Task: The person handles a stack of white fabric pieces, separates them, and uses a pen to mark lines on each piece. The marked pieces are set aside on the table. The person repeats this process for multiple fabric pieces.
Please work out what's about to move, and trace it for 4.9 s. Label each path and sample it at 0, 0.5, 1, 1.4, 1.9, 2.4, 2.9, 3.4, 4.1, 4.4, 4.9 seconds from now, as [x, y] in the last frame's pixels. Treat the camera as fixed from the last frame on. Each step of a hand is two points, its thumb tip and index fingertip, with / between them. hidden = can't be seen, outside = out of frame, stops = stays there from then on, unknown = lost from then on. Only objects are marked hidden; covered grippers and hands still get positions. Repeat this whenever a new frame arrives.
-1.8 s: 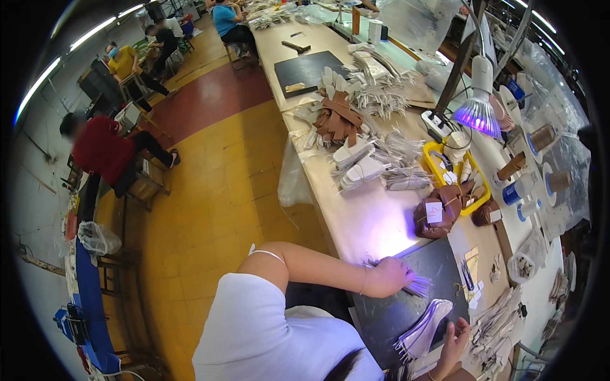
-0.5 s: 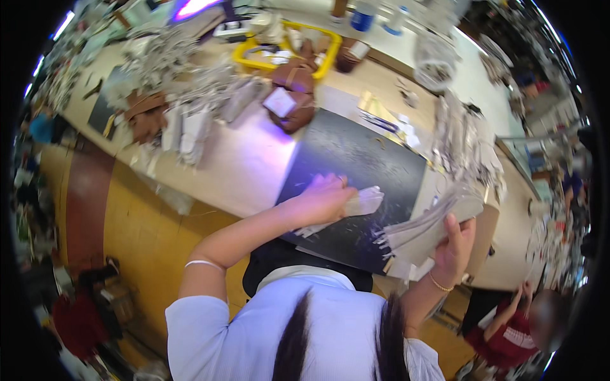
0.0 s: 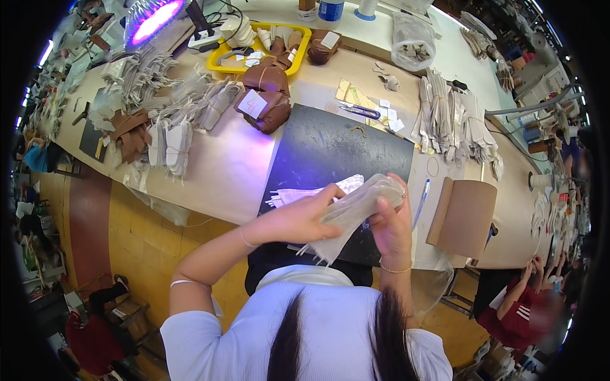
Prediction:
stack of white fabric pieces: [351, 211] [323, 201] [327, 207] stops
yellow slotted card template: [355, 96] [355, 96] [355, 96] [355, 96] [346, 102] [311, 104] [298, 172] [330, 164] [275, 196] [290, 201] [316, 208]
left hand: [341, 238]/[344, 197] [314, 204]/[309, 180] [325, 227]/[340, 196] [338, 213]/[341, 166] [316, 196]/[318, 156] [303, 114]/[278, 79] [282, 168]/[275, 137] [325, 176]/[333, 153] [282, 210]/[283, 185] [283, 216]/[290, 200] [317, 225]/[319, 204]
right hand: [381, 197]/[385, 174] [350, 192]/[355, 185] [407, 150]/[410, 145] [390, 116]/[390, 111] [352, 115]/[359, 107] [348, 103]/[345, 95] [410, 181]/[407, 185] [409, 181]/[411, 186] [390, 211]/[381, 205] [377, 203]/[366, 198] [385, 208]/[372, 204]

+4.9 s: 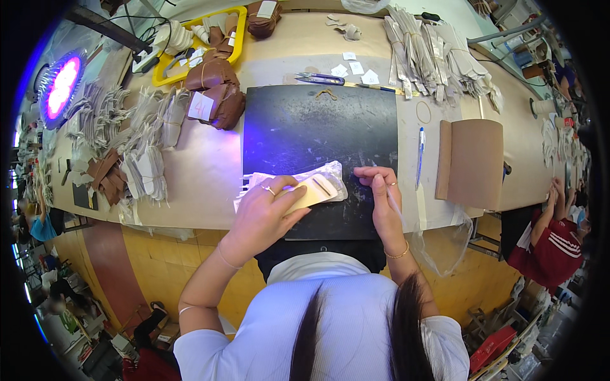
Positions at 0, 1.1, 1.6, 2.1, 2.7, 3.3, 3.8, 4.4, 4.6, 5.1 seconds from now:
yellow slotted card template: [297, 195] [299, 189] [299, 190] [292, 199] [163, 203] [298, 193] [300, 192] [301, 190] [300, 190] [294, 194]
thin translucent marking pen: [394, 204] [376, 199] [360, 197] [358, 184] [330, 190] [369, 151] [379, 161] [356, 188] [351, 189] [357, 181]
white fabric piece: hidden [313, 177] [313, 177] [302, 181] [263, 224] [273, 125] stops
left hand: [306, 212]/[300, 189] [313, 206]/[312, 188] [316, 205]/[316, 188] [303, 216]/[301, 197] [180, 218]/[156, 205] [312, 210]/[307, 193] [313, 207]/[311, 191] [314, 205]/[312, 189] [316, 205]/[313, 189] [301, 209]/[298, 193]
right hand: [376, 175]/[363, 173] [349, 181]/[344, 180] [334, 183]/[335, 181] [338, 185]/[340, 167] [301, 194]/[307, 186] [344, 136]/[352, 121] [361, 145]/[358, 134] [328, 182]/[332, 180] [324, 183]/[328, 181] [335, 184]/[335, 165]

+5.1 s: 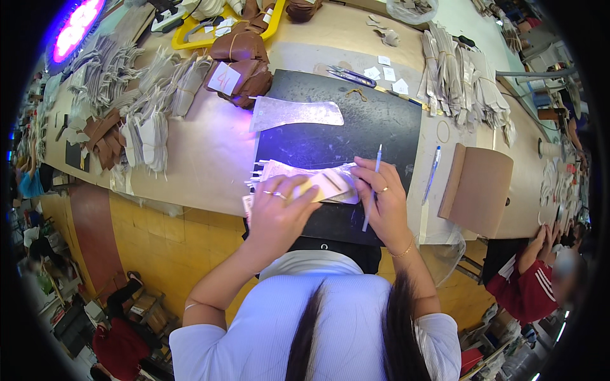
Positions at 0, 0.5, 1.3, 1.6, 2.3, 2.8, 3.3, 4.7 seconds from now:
yellow slotted card template: [307, 190] [243, 174] [198, 153] [201, 147] [297, 121] [300, 122] [295, 128] [297, 130]
thin translucent marking pen: [373, 188] [359, 183] [361, 134] [354, 124] [377, 140] [371, 144] [362, 143] [350, 141]
white fabric piece: [310, 176] [302, 190] [297, 145] stops
left hand: [310, 205]/[310, 188] [251, 188]/[242, 171] [203, 170]/[189, 149] [211, 163]/[197, 143] [303, 138]/[308, 123] [306, 138]/[309, 125] [304, 145]/[306, 131] [310, 145]/[312, 132]
right hand: [350, 186]/[355, 167] [334, 194]/[342, 173] [345, 123]/[351, 118] [334, 115]/[341, 112] [358, 132]/[361, 129] [351, 137]/[355, 130] [343, 139]/[347, 132] [331, 127]/[333, 126]

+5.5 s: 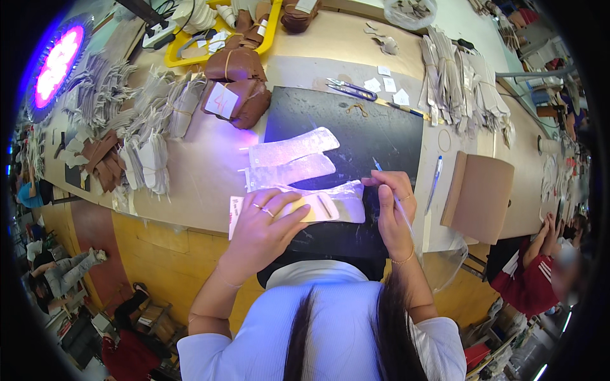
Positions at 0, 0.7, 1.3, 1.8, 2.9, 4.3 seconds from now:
yellow slotted card template: [297, 209] [320, 205] [323, 206] [323, 207] [177, 185] [214, 183]
thin translucent marking pen: [394, 196] [397, 219] [385, 232] [381, 231] [348, 187] [334, 128]
white fabric piece: hidden hidden hidden hidden [283, 201] [287, 142]
left hand: [301, 225]/[305, 209] [328, 221]/[335, 208] [328, 220]/[337, 208] [327, 221]/[335, 208] [188, 200]/[172, 184] [221, 200]/[210, 182]
right hand: [380, 185]/[373, 171] [386, 207]/[376, 197] [360, 214]/[361, 211] [360, 225]/[361, 216] [320, 185]/[317, 173] [319, 132]/[318, 112]

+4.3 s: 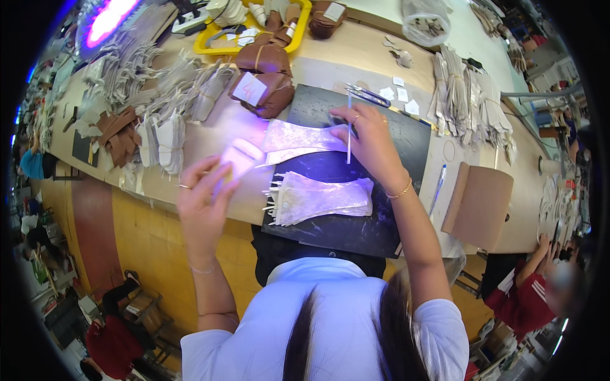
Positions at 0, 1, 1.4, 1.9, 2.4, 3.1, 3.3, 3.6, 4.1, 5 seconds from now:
yellow slotted card template: [232, 166] [324, 200] [328, 196] [329, 197] [320, 196] [307, 169] [312, 134] [314, 131] [311, 190] [327, 193]
thin translucent marking pen: [349, 128] [402, 211] [378, 211] [406, 225] [385, 215] [380, 215] [379, 215] [373, 213] [458, 131] [387, 216]
white fabric piece: [305, 136] [342, 145] stops
left hand: [236, 183]/[228, 164] [332, 214]/[336, 202] [334, 210]/[339, 199] [334, 213]/[339, 198] [326, 215]/[331, 191] [306, 187]/[309, 163] [310, 149]/[321, 127] [307, 145]/[317, 122] [315, 207]/[319, 188] [331, 210]/[336, 195]
right hand: [335, 130]/[336, 111] [379, 193]/[378, 184] [354, 198]/[360, 197] [389, 211]/[384, 199] [369, 207]/[370, 198] [367, 207]/[362, 200] [365, 207]/[362, 199] [358, 207]/[359, 197] [440, 128]/[476, 108] [365, 216]/[371, 212]

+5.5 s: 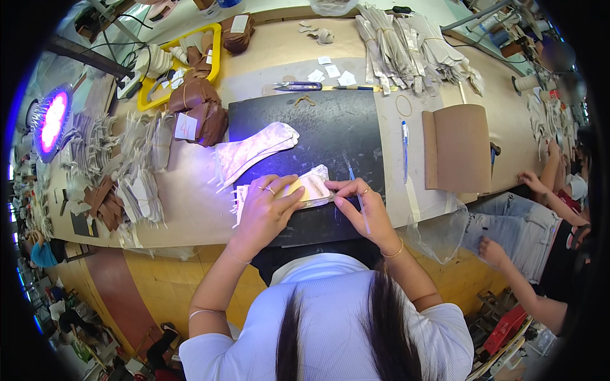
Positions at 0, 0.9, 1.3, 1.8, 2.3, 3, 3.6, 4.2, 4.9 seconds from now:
yellow slotted card template: [289, 192] [291, 192] [292, 188] [231, 157] [289, 193] [292, 196] [296, 195] [299, 196] [289, 186]
thin translucent marking pen: [358, 197] [351, 208] [362, 195] [350, 202] [360, 197] [359, 216] [353, 214] [364, 199] [349, 193]
left hand: [301, 207]/[302, 192] [303, 206]/[306, 191] [298, 200]/[294, 178] [241, 168]/[228, 146] [300, 208]/[300, 192] [306, 209]/[307, 196] [307, 209]/[308, 195] [304, 208]/[301, 192] [293, 200]/[286, 174]
right hand: [336, 199]/[339, 194] [323, 198]/[333, 199] [349, 196]/[346, 173] [336, 205]/[330, 185] [350, 197]/[343, 179] [332, 197]/[333, 194] [327, 197]/[335, 199] [349, 197]/[344, 179] [315, 197]/[331, 178]

